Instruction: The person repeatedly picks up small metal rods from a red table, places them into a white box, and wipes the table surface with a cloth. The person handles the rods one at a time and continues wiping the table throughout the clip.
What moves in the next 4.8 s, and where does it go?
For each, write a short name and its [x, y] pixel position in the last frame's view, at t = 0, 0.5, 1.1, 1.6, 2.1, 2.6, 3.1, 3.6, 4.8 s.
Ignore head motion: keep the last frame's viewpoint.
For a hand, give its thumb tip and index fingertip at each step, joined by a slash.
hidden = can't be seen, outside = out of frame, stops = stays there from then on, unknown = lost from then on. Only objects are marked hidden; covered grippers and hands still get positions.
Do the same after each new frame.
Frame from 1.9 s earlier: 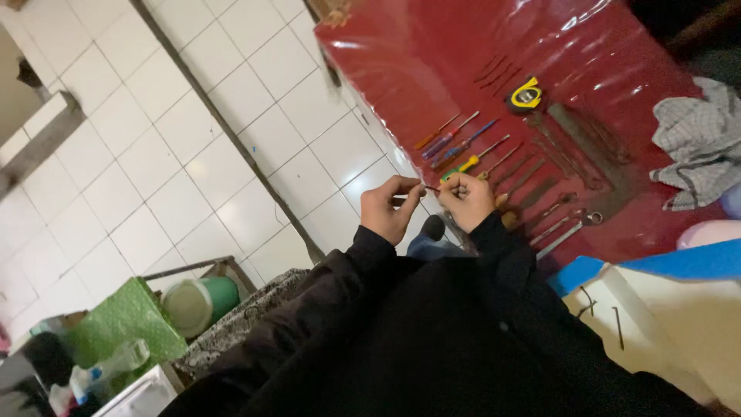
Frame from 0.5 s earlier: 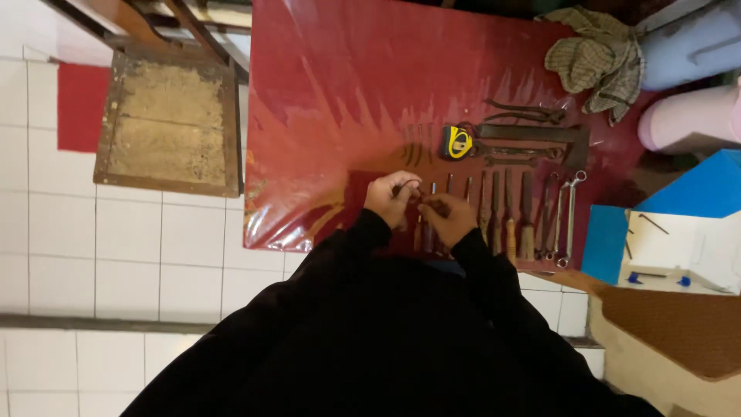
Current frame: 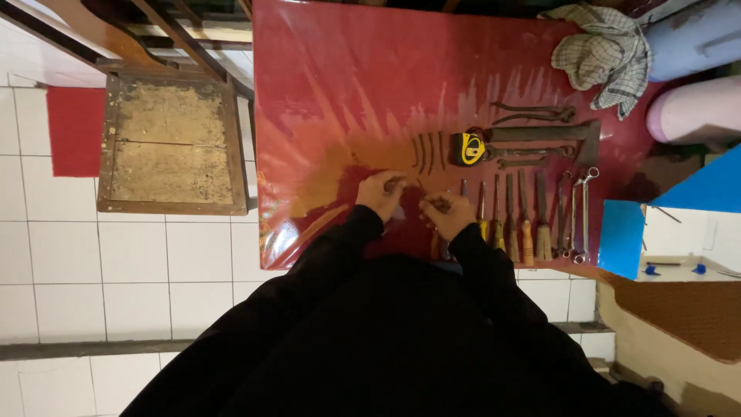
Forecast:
short curved metal rod: [424, 195] [411, 162] [409, 158] [399, 150] stops
left hand: [403, 182]/[403, 174] [386, 203]/[382, 174] [385, 205]/[382, 170] [382, 208]/[380, 171] [443, 219]/[438, 189] [499, 253]/[493, 247] [587, 342]/[571, 336] [676, 407]/[671, 400] outside
right hand: [423, 205]/[423, 204] [411, 167]/[416, 168] [405, 160]/[410, 164] [411, 173]/[420, 172] [461, 208]/[466, 207] [512, 256]/[509, 251] [604, 321]/[592, 316] [662, 389]/[651, 381] outside

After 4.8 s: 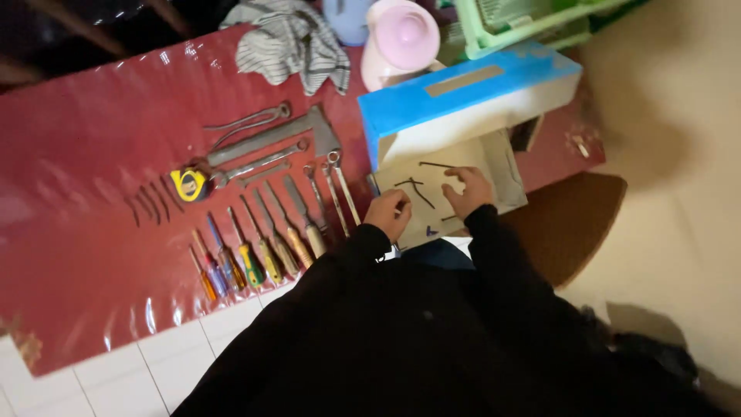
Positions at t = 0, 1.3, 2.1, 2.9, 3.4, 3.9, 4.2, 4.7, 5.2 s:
long dark metal rod: [438, 164] [457, 176] [460, 172] [462, 165] [463, 173] [468, 189] [458, 202] [418, 267] [375, 383]
left hand: [409, 207]/[407, 203] [460, 173]/[455, 169] [461, 173]/[454, 169] [467, 171]/[463, 173] [458, 183]/[455, 180] [473, 205]/[470, 205] [461, 214]/[466, 219] [414, 308]/[416, 298] outside
right hand: [444, 185]/[448, 172] [494, 178]/[491, 176] [497, 173]/[492, 168] [496, 156]/[490, 154] [512, 161]/[514, 157] [500, 165]/[499, 165] [482, 187]/[484, 193] [446, 263]/[449, 265] [390, 393]/[385, 390]

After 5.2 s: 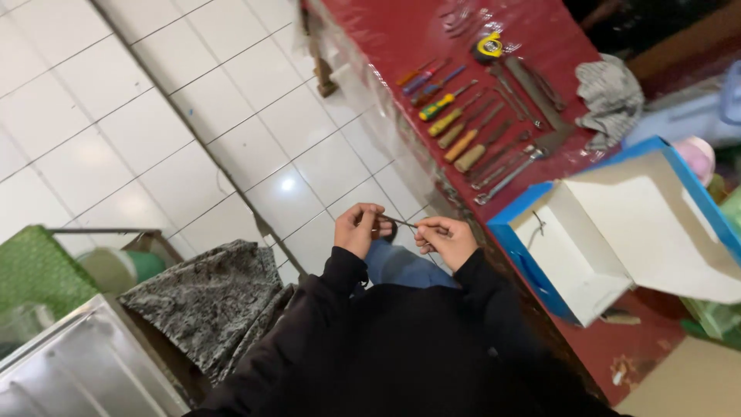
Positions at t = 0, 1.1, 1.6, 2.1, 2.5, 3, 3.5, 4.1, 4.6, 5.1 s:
long dark metal rod: [398, 221] [417, 14] outside outside outside outside outside outside outside outside
left hand: [372, 206]/[382, 211] outside outside outside outside outside outside outside outside outside
right hand: [422, 229]/[417, 226] [431, 11]/[425, 15] outside outside outside outside outside outside outside outside

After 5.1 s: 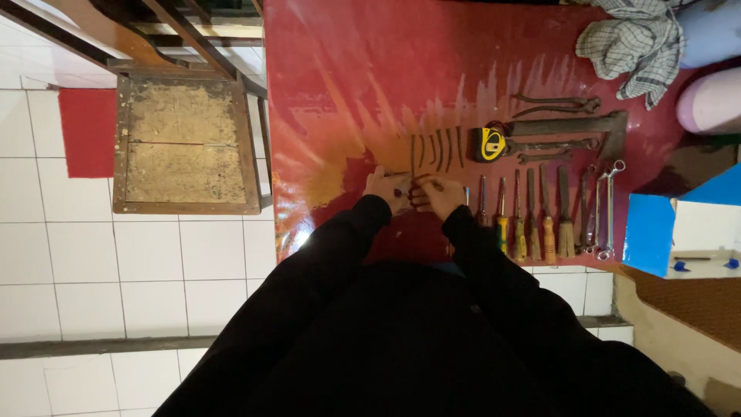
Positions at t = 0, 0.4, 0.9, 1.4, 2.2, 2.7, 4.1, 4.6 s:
straight thin metal rod: [694, 258] [694, 258] [694, 258] [694, 258] [694, 258] [694, 258] hidden outside
left hand: [405, 201]/[410, 175] [403, 194]/[406, 175] [448, 224]/[452, 203] [578, 290]/[590, 276] outside [739, 287]/outside outside/[734, 279] outside
right hand: [424, 181]/[418, 183] [451, 188]/[446, 189] [499, 211]/[490, 210] [603, 283]/[592, 274] outside outside outside outside

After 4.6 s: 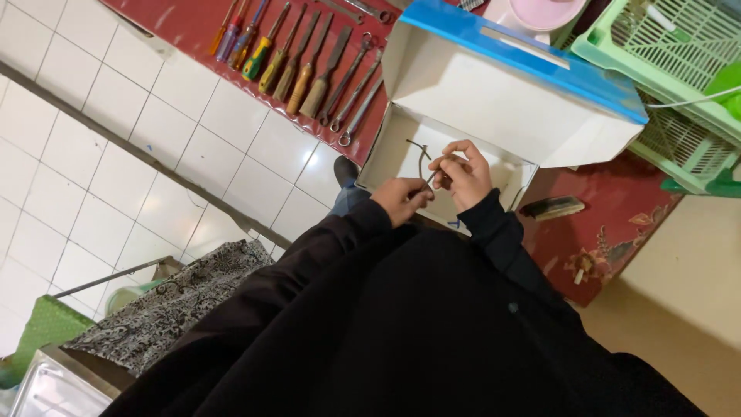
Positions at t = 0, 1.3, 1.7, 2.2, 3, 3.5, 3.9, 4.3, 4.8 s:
straight thin metal rod: [432, 177] [423, 165] [411, 172] [335, 148] [178, 126] [134, 21] outside outside outside
left hand: [428, 194]/[429, 198] [403, 172]/[409, 164] [385, 180]/[389, 180] [298, 160]/[308, 165] [126, 132]/[141, 138] [92, 29]/[105, 38] outside outside outside
right hand: [445, 162]/[445, 154] [452, 166]/[449, 160] [439, 166]/[437, 167] [346, 135]/[346, 129] [164, 107]/[168, 104] [121, 31]/[124, 29] outside outside outside

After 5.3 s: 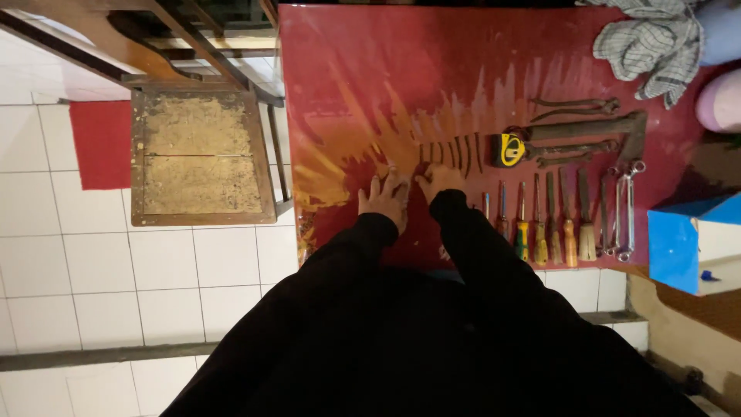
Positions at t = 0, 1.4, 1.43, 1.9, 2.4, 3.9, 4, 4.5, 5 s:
wavy bent metal rod: [673, 216] [673, 216] [673, 216] [673, 216] [673, 216] [673, 216] [673, 216] [693, 246] [695, 240]
left hand: [404, 214]/[404, 181] [401, 214]/[402, 182] [403, 215]/[404, 182] [477, 234]/[474, 209] [549, 306]/[556, 295] outside outside outside outside
right hand: [417, 178]/[430, 177] [423, 175]/[433, 177] [426, 179]/[435, 180] [482, 235]/[482, 214] [577, 307]/[549, 279] outside outside [737, 278]/outside outside

